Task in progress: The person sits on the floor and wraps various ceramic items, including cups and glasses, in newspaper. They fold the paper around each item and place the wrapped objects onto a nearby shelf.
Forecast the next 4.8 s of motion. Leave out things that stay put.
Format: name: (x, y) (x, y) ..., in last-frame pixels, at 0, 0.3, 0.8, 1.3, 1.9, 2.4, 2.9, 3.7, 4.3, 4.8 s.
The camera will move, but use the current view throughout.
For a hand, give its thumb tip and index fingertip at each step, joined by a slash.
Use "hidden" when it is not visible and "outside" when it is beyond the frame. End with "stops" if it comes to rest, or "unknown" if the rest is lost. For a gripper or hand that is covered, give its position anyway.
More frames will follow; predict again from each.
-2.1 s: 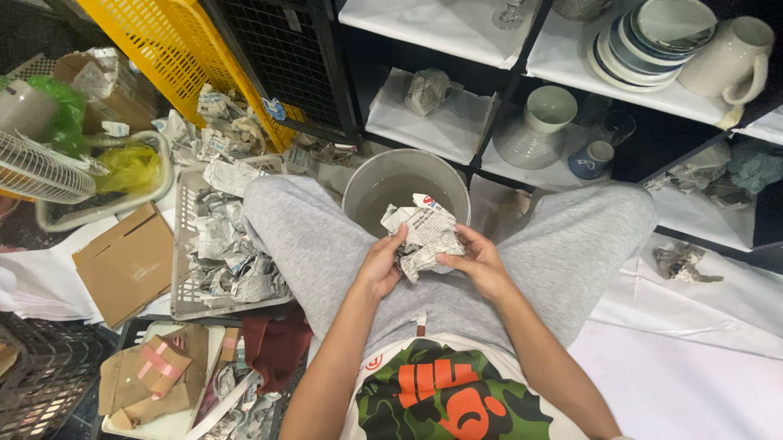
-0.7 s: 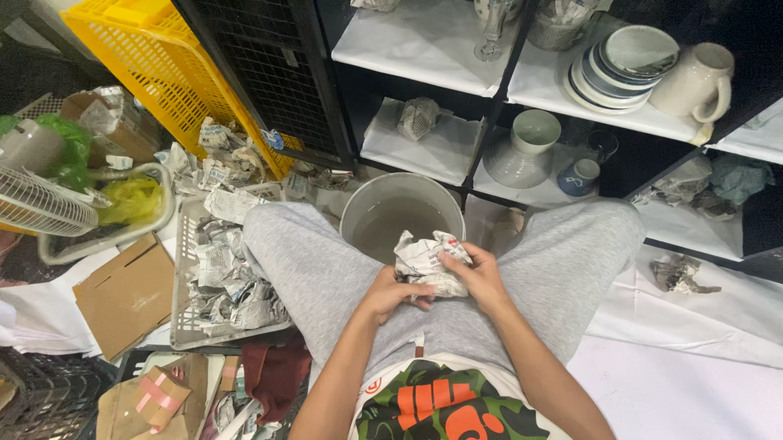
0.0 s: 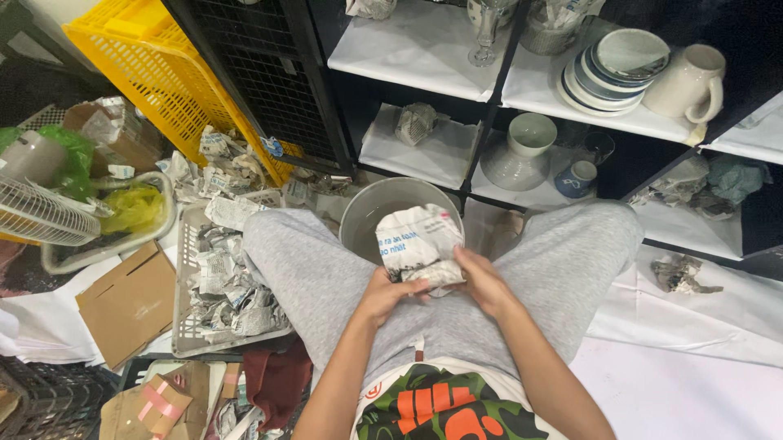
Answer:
newspaper sheet with red and blue print: (418, 244) (418, 243) (416, 246) (406, 245) (410, 266) (406, 243) (398, 234) (383, 248) (372, 247) (370, 245)
small clear glass vase: hidden hidden hidden hidden hidden hidden hidden (442, 266) (442, 257) (458, 214)
left hand: (425, 283)/(425, 269) (422, 278)/(423, 263) (412, 260)/(421, 266) (418, 276)/(420, 262) (410, 270)/(421, 270) (425, 281)/(422, 264) (415, 268)/(425, 265) (423, 270)/(427, 266) (411, 259)/(410, 248) (407, 258)/(402, 247)
right hand: (459, 249)/(443, 254) (441, 266)/(440, 259) (437, 274)/(437, 254) (440, 269)/(438, 254) (442, 278)/(437, 252) (441, 269)/(440, 260) (441, 276)/(446, 246) (438, 267)/(442, 262) (448, 250)/(442, 251) (463, 206)/(459, 201)

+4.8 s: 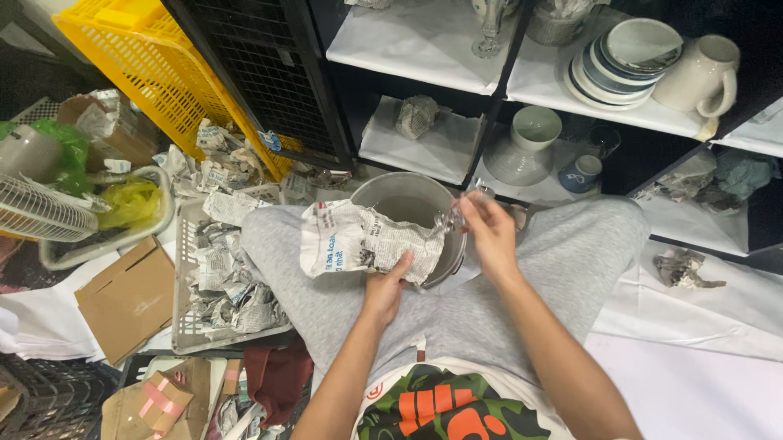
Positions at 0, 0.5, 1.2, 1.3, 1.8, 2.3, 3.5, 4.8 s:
newspaper sheet with red and blue print: (371, 242) (377, 240) (391, 244) (383, 243) (389, 242) (385, 244) (420, 230) (409, 227)
small clear glass vase: (461, 211) (458, 87) (459, 24) (465, 17) (468, 2) stops
left hand: (408, 255)/(403, 244) (412, 259)/(406, 247) (415, 263)/(407, 249) (415, 264)/(407, 250) (416, 264)/(407, 251) (415, 267)/(408, 254) (398, 256)/(393, 234) (383, 259)/(395, 255)
right hand: (466, 203)/(462, 197) (450, 96)/(457, 82) (446, 32)/(469, 19) (442, 30)/(467, 19) (416, 80)/(442, 56) (410, 61)/(443, 33) (452, 242)/(449, 233) (463, 234)/(446, 234)

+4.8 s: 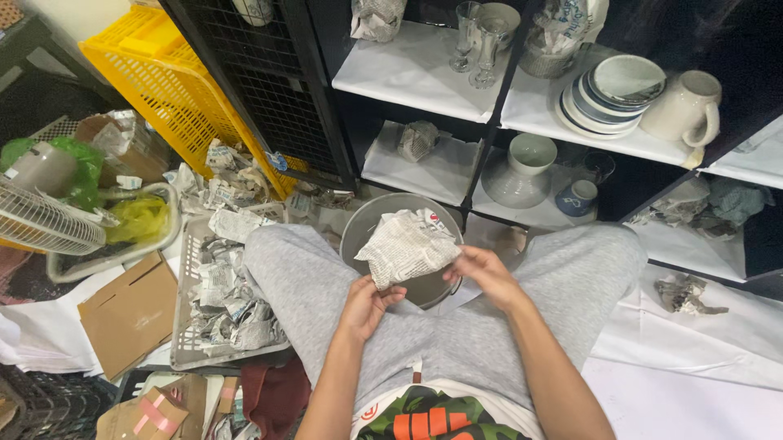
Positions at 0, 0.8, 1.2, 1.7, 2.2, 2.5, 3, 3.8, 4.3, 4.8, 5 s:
newspaper sheet with red and blue print: (407, 247) (394, 254) (396, 253) (422, 277) (411, 263) (426, 267) (417, 268) (423, 287) (426, 281) (408, 275) (407, 274)
left hand: (382, 277)/(394, 274) (405, 272)/(410, 263) (390, 269)/(392, 256) (395, 282)/(393, 260) (401, 279)/(396, 266) (392, 277)/(386, 250) (397, 277)/(395, 255) (413, 287)/(407, 280) (410, 284)/(401, 283) (400, 274)/(390, 250) (400, 273)/(382, 242)
right hand: (459, 255)/(443, 255) (433, 266)/(436, 255) (428, 266)/(431, 248) (440, 273)/(440, 254) (434, 263)/(432, 256) (443, 260)/(442, 249) (437, 284)/(434, 240) (437, 281)/(440, 270) (441, 272)/(444, 250) (420, 288)/(425, 248) (416, 285)/(411, 267)

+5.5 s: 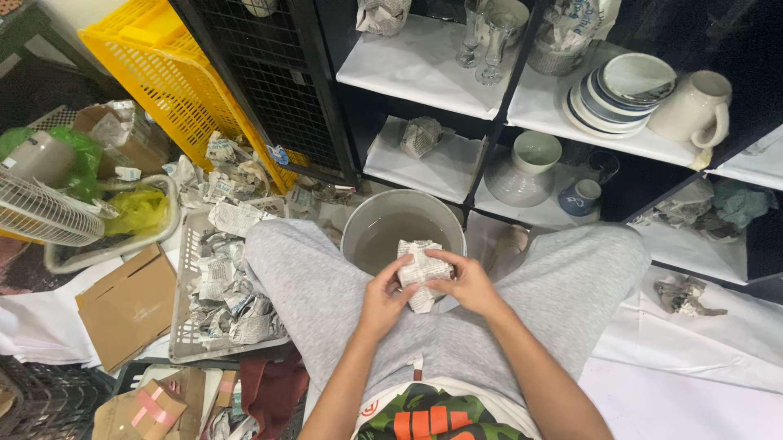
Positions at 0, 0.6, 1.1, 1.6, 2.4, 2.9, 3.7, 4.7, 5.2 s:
newspaper sheet with red and blue print: (422, 273) (420, 279) (294, 309) (274, 334) hidden hidden hidden hidden hidden
crumpled newspaper with blue lettering: (383, 15) (383, 15) hidden hidden hidden hidden outside (409, 261) (417, 273)
teal mug: hidden hidden hidden hidden hidden hidden hidden (385, 232) (390, 252)
left hand: (418, 287)/(414, 261) (413, 285)/(405, 266) (281, 321)/(272, 328) (269, 332)/(262, 321) (287, 329)/(282, 328) (374, 248)/(374, 241) (406, 265)/(405, 257) (366, 256)/(406, 250) (412, 277)/(416, 267)
right hand: (429, 286)/(425, 256) (424, 265)/(421, 258) (341, 301)/(334, 289) (312, 335)/(303, 329) (307, 333)/(299, 330) (380, 258)/(379, 233) (376, 13)/outside (436, 260)/(431, 250) (436, 265)/(435, 246)

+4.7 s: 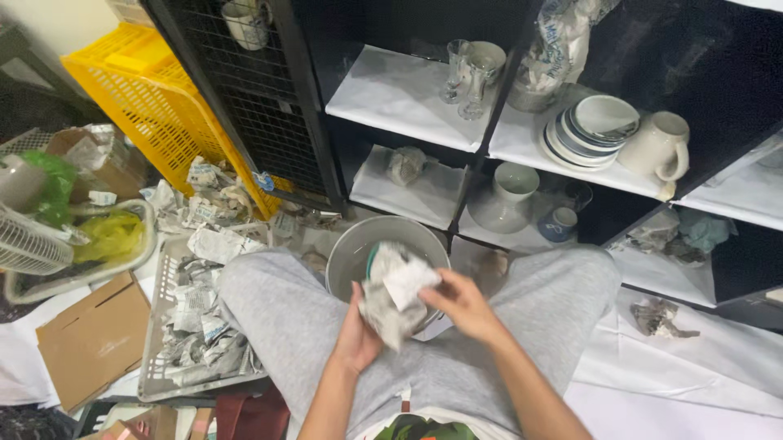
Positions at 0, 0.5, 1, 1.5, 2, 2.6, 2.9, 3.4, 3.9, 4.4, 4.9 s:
crumpled newspaper with blue lettering: (396, 293) (404, 303) (415, 298) (418, 299) (418, 302) (413, 298) (414, 302) (378, 286) (385, 284) (405, 288) (427, 293)
teal mug: (373, 264) (378, 283) (389, 284) (393, 283) (393, 290) (357, 284) (357, 281) (341, 290) (353, 290) (365, 290) (377, 290)
left hand: (354, 288)/(393, 281) (399, 308)/(403, 297) (418, 313)/(396, 279) (405, 302)/(405, 284) (420, 319)/(401, 283) (384, 298)/(394, 290) (384, 302)/(397, 290) (379, 292)/(377, 278) (356, 289)/(370, 276) (376, 299)/(388, 285) (406, 311)/(404, 289)
right hand: (422, 293)/(417, 282) (422, 296)/(421, 277) (430, 297)/(424, 282) (422, 301)/(421, 287) (423, 300)/(421, 288) (461, 283)/(449, 277) (449, 281)/(446, 276) (396, 340)/(414, 285) (431, 304)/(422, 301) (434, 298)/(433, 280) (421, 308)/(420, 288)

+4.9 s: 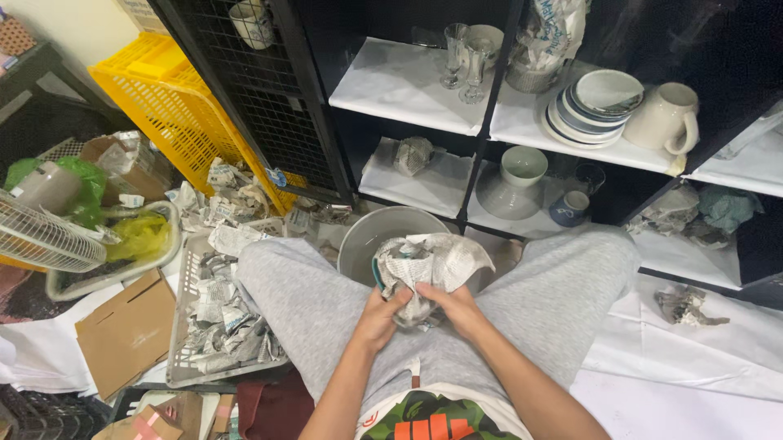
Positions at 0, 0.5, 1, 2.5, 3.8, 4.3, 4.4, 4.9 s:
crumpled newspaper with blue lettering: (428, 274) (418, 276) (418, 282) (423, 304) (391, 266) (401, 283) (395, 277) (398, 286)
teal mug: (379, 271) (392, 276) (406, 281) (437, 297) (423, 281) (443, 266) (436, 269) (424, 264)
left hand: (407, 291)/(406, 271) (425, 304)/(410, 269) (379, 315)/(401, 278) (401, 294)/(419, 292) (395, 294)/(392, 278) (386, 308)/(392, 277) (391, 298)/(392, 281) (390, 290)/(394, 281)
right hand: (422, 288)/(422, 269) (419, 281)/(420, 271) (453, 257)/(439, 259) (446, 275)/(445, 295) (459, 266)/(461, 285) (481, 256)/(480, 278) (468, 266)/(466, 282) (458, 260)/(458, 281)

